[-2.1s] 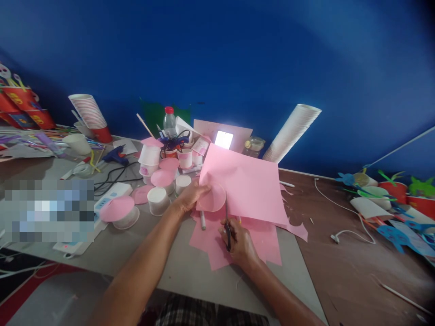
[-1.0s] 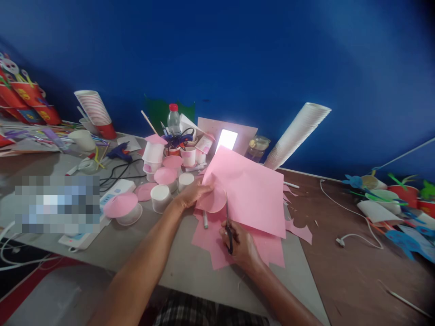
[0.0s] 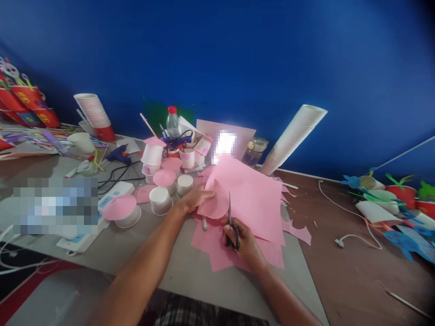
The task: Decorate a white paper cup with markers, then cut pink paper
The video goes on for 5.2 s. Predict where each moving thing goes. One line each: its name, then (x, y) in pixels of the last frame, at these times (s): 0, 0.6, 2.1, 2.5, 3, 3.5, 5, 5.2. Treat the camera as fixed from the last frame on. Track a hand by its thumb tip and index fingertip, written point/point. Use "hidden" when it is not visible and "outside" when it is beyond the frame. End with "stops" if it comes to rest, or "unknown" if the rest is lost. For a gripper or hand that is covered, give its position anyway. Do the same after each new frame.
black-handled scissors: (230, 225) (230, 227) (228, 229) (230, 227) (235, 210) (230, 212) (248, 218) (244, 223)
pink paper sheet with circle cut: (245, 197) (249, 202) (245, 204) (248, 205) (255, 190) (252, 196) (246, 198) (247, 198)
left hand: (219, 194)/(219, 192) (219, 195)/(219, 194) (216, 197)/(214, 197) (217, 195)/(218, 193) (230, 203)/(229, 185) (221, 183)/(220, 184) (212, 180)/(214, 183) (213, 181)/(214, 182)
right hand: (224, 224)/(224, 228) (220, 229)/(222, 230) (218, 232)/(225, 237) (222, 229)/(228, 235) (228, 207)/(229, 212) (223, 209)/(222, 214) (246, 219)/(241, 228) (241, 225)/(242, 232)

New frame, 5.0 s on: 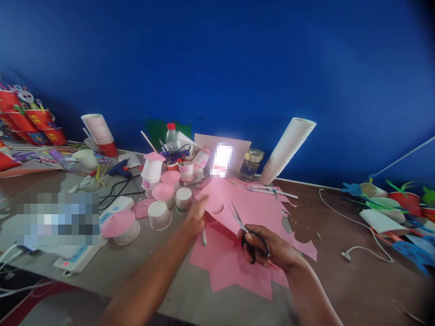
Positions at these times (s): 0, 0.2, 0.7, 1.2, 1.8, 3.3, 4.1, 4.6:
black-handled scissors: (246, 232) (243, 237) (241, 242) (243, 233) (241, 232) (236, 225) stops
pink paper sheet with circle cut: (245, 210) (246, 210) (245, 210) (252, 208) (254, 203) (272, 201) stops
left hand: (210, 193)/(213, 195) (211, 193)/(213, 194) (216, 199)/(215, 205) (215, 199)/(215, 199) (209, 193)/(216, 194) (212, 193)/(224, 196) stops
right hand: (243, 233)/(240, 242) (239, 239)/(242, 247) (236, 251)/(246, 252) (236, 238)/(240, 242) (233, 238)/(236, 240) (229, 229)/(227, 226) (232, 225)/(228, 221) (231, 225)/(230, 224)

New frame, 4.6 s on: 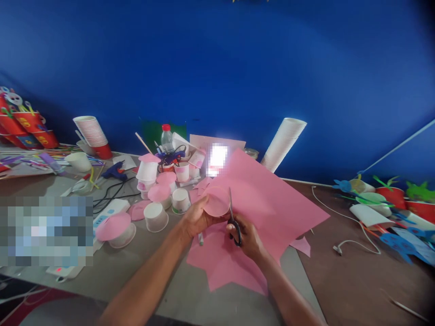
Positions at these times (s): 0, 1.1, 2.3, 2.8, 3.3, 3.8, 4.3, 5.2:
pink paper sheet with circle cut: (264, 199) (264, 200) (254, 205) (248, 202) (242, 200) (238, 200) stops
left hand: (209, 194)/(223, 197) (209, 194)/(220, 195) (209, 194)/(214, 190) (205, 193)/(211, 187) (205, 193)/(209, 187) (203, 192)/(208, 187) stops
right hand: (226, 224)/(226, 223) (225, 222)/(227, 224) (224, 223)/(226, 226) (220, 225)/(222, 227) (221, 226)/(221, 227) (220, 228)/(221, 230) stops

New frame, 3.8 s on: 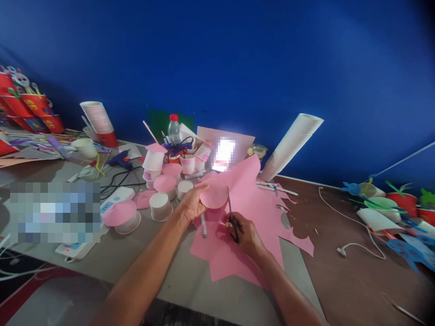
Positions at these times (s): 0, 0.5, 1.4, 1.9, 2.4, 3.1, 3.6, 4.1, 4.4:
left hand: (209, 185)/(214, 181) (208, 185)/(214, 181) (208, 185)/(212, 182) (207, 186)/(211, 183) (221, 190)/(223, 182) (223, 191)/(223, 191) (227, 192)/(227, 194) stops
right hand: (225, 222)/(225, 224) (226, 223)/(226, 224) (225, 224)/(227, 225) (225, 226)/(227, 226) (229, 216)/(228, 218) (225, 218)/(223, 216) (226, 216)/(226, 214) stops

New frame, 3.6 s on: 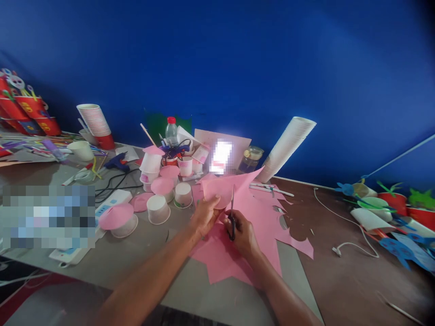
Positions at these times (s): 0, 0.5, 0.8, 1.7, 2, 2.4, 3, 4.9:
left hand: (224, 194)/(224, 196) (225, 194)/(224, 197) (224, 194)/(224, 197) (224, 193)/(222, 199) (221, 193)/(220, 196) (221, 192)/(218, 197) (217, 192)/(215, 195) unknown

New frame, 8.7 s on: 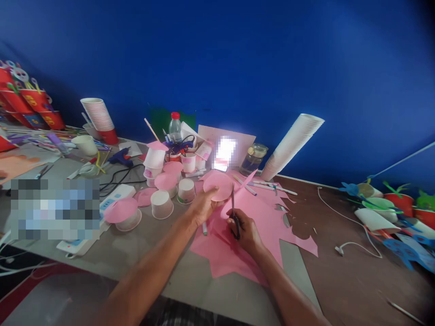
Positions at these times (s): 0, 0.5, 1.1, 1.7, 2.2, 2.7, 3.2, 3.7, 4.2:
left hand: (224, 186)/(223, 188) (224, 187)/(223, 187) (223, 186)/(222, 187) (218, 186)/(218, 179) (220, 186)/(219, 179) (223, 188)/(222, 186) stops

